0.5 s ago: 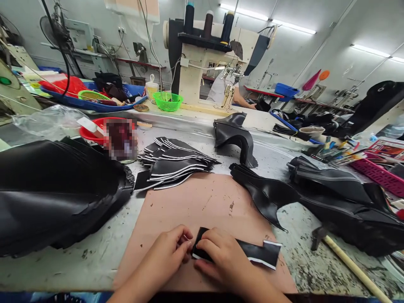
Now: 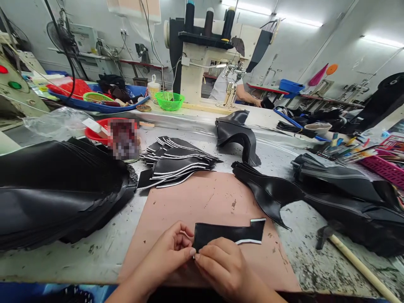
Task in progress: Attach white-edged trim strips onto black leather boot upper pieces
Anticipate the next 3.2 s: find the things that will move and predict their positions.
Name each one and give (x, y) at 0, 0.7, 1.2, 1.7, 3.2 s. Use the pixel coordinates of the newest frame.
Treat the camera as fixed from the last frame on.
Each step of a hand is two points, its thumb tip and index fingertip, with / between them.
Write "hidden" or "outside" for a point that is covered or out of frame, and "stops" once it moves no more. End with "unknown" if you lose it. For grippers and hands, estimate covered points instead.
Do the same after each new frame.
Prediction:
white-edged black trim strip: (229, 233) (228, 232) (228, 232) (222, 240) (213, 228)
left hand: (197, 250)/(191, 238) (191, 253)/(186, 239) (192, 252)/(186, 239) (187, 254)/(187, 244) (175, 233)/(183, 239)
right hand: (201, 260)/(195, 262) (204, 260)/(199, 268) (203, 258)/(193, 266) (234, 253)/(232, 255) (255, 183)/(247, 182)

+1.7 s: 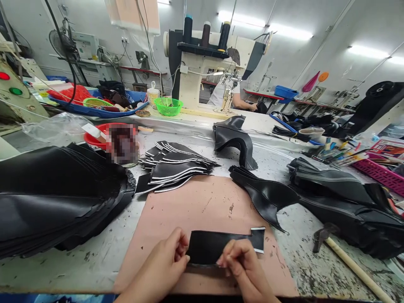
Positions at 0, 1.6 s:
white-edged black trim strip: (221, 245) (212, 233)
left hand: (185, 259)/(185, 249) (174, 238)/(181, 245)
right hand: (231, 257)/(229, 260) (252, 188)/(244, 186)

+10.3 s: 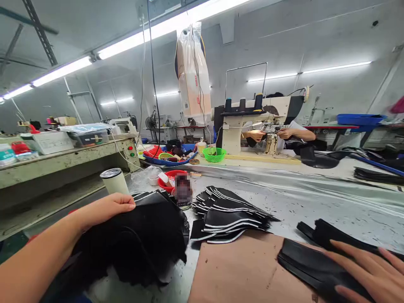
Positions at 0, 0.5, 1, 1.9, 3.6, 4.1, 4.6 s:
white-edged black trim strip: (312, 260) (338, 264) (338, 264) (338, 264) (304, 244) (271, 267) (243, 266)
curved black leather boot piece: (325, 282) (361, 299) (361, 299) (361, 299) outside outside (289, 300)
large white-edged black leather panel: (129, 236) (206, 300) outside outside hidden hidden outside

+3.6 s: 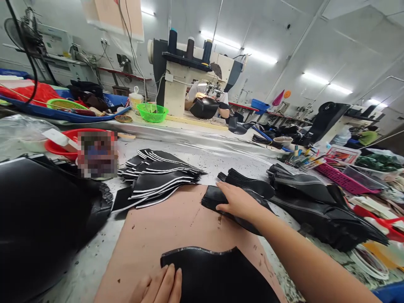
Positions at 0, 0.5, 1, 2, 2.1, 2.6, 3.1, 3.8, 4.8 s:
white-edged black trim strip: (218, 194) (192, 221) (167, 230) (170, 229) (171, 230) (189, 218) (194, 214) (191, 215) (190, 216)
curved black leather boot piece: (240, 220) (223, 241) (202, 239) (207, 243) (208, 244) (205, 239) (210, 236) (209, 232) (207, 230)
large white-edged black leather panel: hidden hidden (211, 277) (215, 282) (214, 284) (222, 285) (230, 288) (240, 291) (243, 283)
right hand: (220, 208)/(214, 189) (194, 238)/(185, 226) (176, 243)/(165, 242) (179, 243)/(171, 239) (179, 243)/(172, 239) (218, 215)/(232, 220) (224, 239)/(234, 236) (227, 233)/(235, 232) (238, 239)/(244, 242)

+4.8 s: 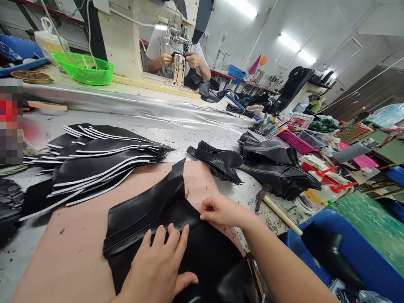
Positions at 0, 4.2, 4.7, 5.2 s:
large white-edged black leather panel: hidden outside hidden (167, 283)
left hand: (195, 273)/(188, 227) outside/(84, 283) unknown
right hand: (201, 217)/(206, 219) (128, 270)/(116, 252) unknown

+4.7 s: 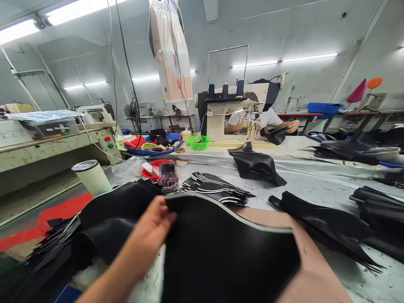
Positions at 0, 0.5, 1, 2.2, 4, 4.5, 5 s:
large white-edged black leather panel: (224, 257) (281, 296) outside outside hidden hidden hidden
curved black leather piece with trim: (323, 226) (323, 226) (323, 226) (323, 226) (331, 209) (263, 246) (255, 249)
left hand: (179, 209)/(176, 206) (191, 258)/(186, 230) (226, 291)/(230, 283) (248, 272)/(242, 279) unknown

